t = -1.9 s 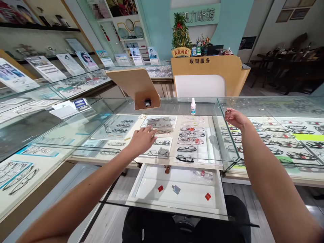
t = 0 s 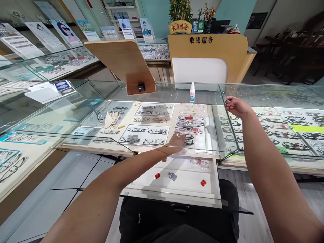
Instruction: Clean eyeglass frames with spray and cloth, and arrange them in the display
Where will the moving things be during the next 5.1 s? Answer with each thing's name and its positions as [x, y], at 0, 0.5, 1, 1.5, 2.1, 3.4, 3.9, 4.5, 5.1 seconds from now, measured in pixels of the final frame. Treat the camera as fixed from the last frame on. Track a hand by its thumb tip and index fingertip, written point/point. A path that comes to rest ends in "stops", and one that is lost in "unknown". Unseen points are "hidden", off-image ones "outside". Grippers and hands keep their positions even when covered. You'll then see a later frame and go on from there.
bunch of thick black eyeglass frames: [188, 140] [186, 141] [182, 186] [159, 124] [161, 125] [158, 124] stops
bunch of dark eyeglass frames with yellow tag: [184, 129] [184, 129] [184, 129] [184, 129] [184, 129] [184, 129] [183, 140] [182, 151] [171, 115]
left hand: [185, 144]/[186, 141] [181, 146]/[184, 146] [176, 187]/[177, 187] [153, 126]/[155, 129] [156, 127]/[159, 124] unknown

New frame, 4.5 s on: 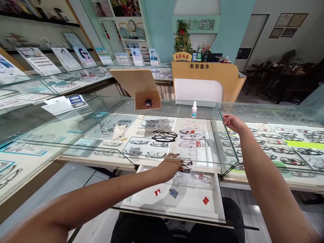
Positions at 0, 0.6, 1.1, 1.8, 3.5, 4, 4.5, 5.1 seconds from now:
bunch of dark eyeglass frames with yellow tag: [184, 165] [175, 129] [170, 125] hidden [170, 128] stops
black eyeglass frame with red tag: [188, 132] [188, 132] [188, 132] [188, 132] hidden [180, 163] [176, 136] [174, 121]
left hand: [176, 170]/[184, 166] [154, 137]/[169, 135] [162, 125]/[166, 129] unknown

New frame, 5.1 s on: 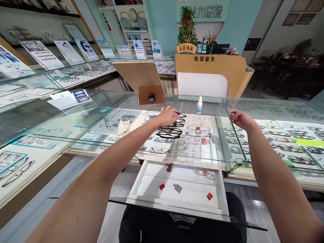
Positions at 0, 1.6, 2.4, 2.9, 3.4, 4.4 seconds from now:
bunch of dark metal eyeglass frames: [161, 146] [161, 146] [157, 153] [154, 158] [130, 172] [141, 126]
left hand: [179, 115]/[179, 120] [117, 127]/[116, 123] [113, 124]/[113, 125] stops
right hand: [234, 119]/[231, 111] [150, 184]/[149, 185] unknown

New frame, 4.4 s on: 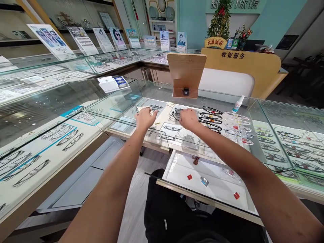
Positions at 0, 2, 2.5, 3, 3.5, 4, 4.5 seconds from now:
thin silver eyeglass frames: [192, 119] [192, 119] [188, 134] [184, 151] [184, 114] [181, 110] [181, 110]

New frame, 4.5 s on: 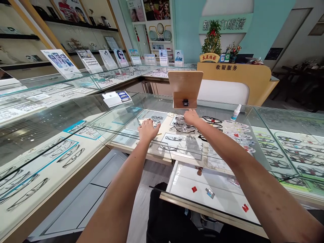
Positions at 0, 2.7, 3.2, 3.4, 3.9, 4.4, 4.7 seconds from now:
thin pale metal eyeglass frame: hidden [186, 146] [191, 161] [185, 113] [183, 113] [186, 113] [186, 113]
left hand: [159, 123]/[155, 122] [159, 123]/[154, 121] [159, 124]/[154, 121] [158, 124]/[154, 121] [158, 124]/[153, 121] [160, 124]/[153, 120] [168, 122]/[162, 115]
right hand: [183, 122]/[184, 117] [189, 159]/[187, 154] [201, 168]/[193, 163] [188, 114]/[190, 121] [180, 111]/[184, 115] [217, 127]/[213, 129] [245, 139]/[247, 140]

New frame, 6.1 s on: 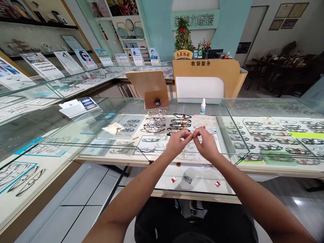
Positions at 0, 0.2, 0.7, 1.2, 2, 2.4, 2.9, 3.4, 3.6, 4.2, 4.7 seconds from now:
clear pink eyeglass frame: [193, 136] [193, 136] [195, 136] [197, 136] [192, 137] [191, 137] [191, 139] [197, 140] [198, 141] [196, 137] [192, 134]
left hand: [193, 135]/[193, 137] [193, 136]/[192, 138] [186, 136]/[186, 141] [189, 135]/[190, 137] [189, 135]/[187, 136] [190, 137]/[188, 136] [191, 140]/[188, 138] [183, 132]/[183, 132] [180, 128]/[180, 129] [180, 128]/[177, 130] [192, 135]/[188, 137]
right hand: [195, 137]/[195, 137] [195, 137]/[195, 139] [206, 134]/[203, 135] [209, 139]/[206, 137] [196, 133]/[195, 137] [193, 137]/[190, 140] [191, 138]/[195, 138] [196, 139]/[197, 139] [195, 138]/[198, 140] [197, 133]/[201, 135] [199, 134]/[202, 135]

